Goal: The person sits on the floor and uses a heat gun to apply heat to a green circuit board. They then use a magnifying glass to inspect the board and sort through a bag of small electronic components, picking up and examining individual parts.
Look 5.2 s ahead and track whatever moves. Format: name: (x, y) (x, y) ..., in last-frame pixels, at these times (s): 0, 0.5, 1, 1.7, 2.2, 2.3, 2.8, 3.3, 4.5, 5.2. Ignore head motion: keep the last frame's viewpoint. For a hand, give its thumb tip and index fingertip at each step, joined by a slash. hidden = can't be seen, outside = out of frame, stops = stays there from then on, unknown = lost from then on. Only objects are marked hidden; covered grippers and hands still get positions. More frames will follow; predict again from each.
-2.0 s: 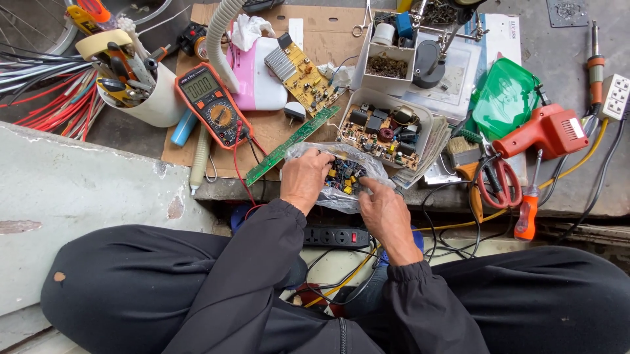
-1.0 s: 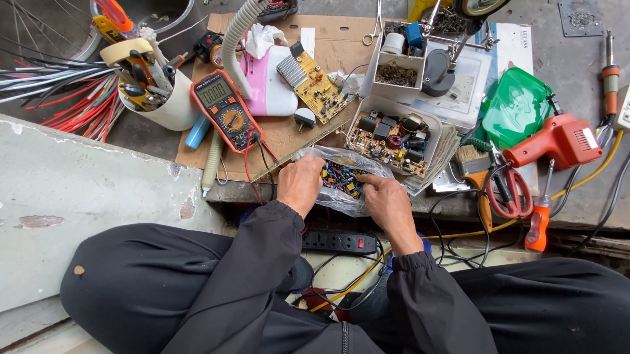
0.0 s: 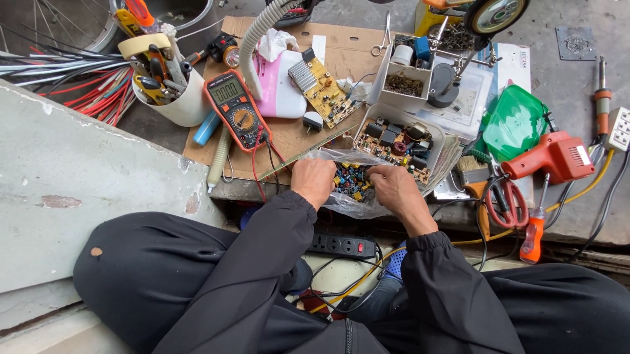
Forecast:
left hand: (329, 180)/(323, 176) (344, 180)/(345, 179) (328, 162)/(328, 157) (338, 166)/(341, 168) (352, 160)/(346, 168) (353, 161)/(347, 169) (360, 161)/(352, 172) (360, 157)/(351, 165) (336, 153)/(348, 162) (334, 156)/(341, 159)

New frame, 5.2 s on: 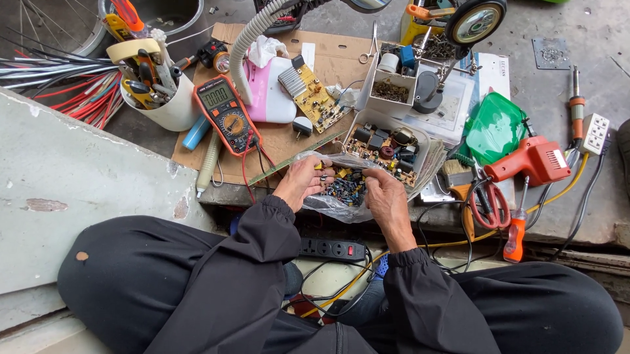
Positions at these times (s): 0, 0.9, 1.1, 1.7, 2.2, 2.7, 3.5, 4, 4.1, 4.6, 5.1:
clear plastic bag of electronic components: (343, 187) (342, 185) (338, 182) (333, 180) (330, 176) (329, 181) (334, 181) stops
left hand: (322, 160)/(329, 163) (320, 156)/(329, 155) (295, 162)/(281, 146) (290, 174)/(287, 176) (300, 165)/(277, 152) (293, 171)/(287, 177) (303, 175)/(297, 161) (337, 178)/(338, 180) (321, 180)/(325, 179) (322, 194)/(319, 166) (319, 191)/(320, 182)
right hand: (369, 181)/(360, 173) (367, 194)/(353, 187) (362, 193)/(348, 183) (327, 185)/(319, 177) (331, 181)/(327, 175) (311, 178)/(314, 178) (350, 177)/(347, 179) (346, 178)/(344, 179) (346, 180)/(344, 181) stops

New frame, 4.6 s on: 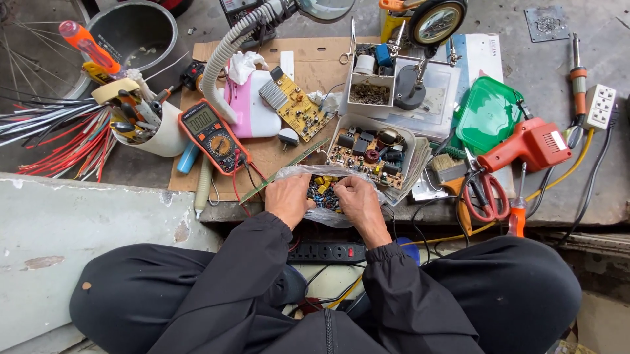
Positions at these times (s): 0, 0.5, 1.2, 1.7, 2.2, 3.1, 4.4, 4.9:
left hand: (313, 203)/(307, 176) (309, 201)/(308, 192) (300, 190)/(296, 186) (292, 193)/(298, 187) (305, 198)/(306, 191) (307, 199)/(310, 191) (310, 203)/(314, 195) (307, 198)/(313, 196)
right hand: (336, 190)/(334, 192) (334, 192)/(333, 194) (323, 200)/(323, 199) (322, 202)/(317, 191) (315, 198)/(316, 201) (320, 197)/(319, 201) stops

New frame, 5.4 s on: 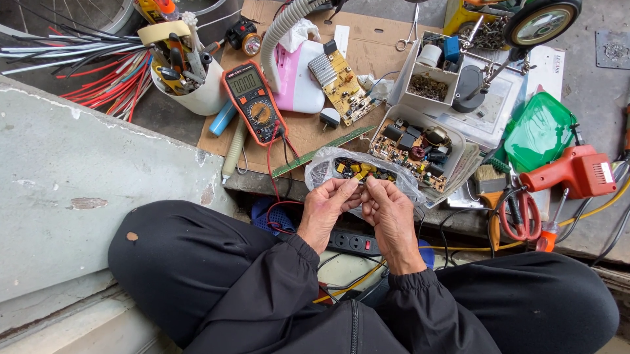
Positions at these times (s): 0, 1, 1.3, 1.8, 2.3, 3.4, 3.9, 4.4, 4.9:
right hand: (372, 177)/(369, 187) (371, 180)/(368, 187) (367, 180)/(365, 187) (363, 182)/(358, 189) (360, 183)/(356, 190) (368, 180)/(365, 181) (360, 180)/(360, 181) stops

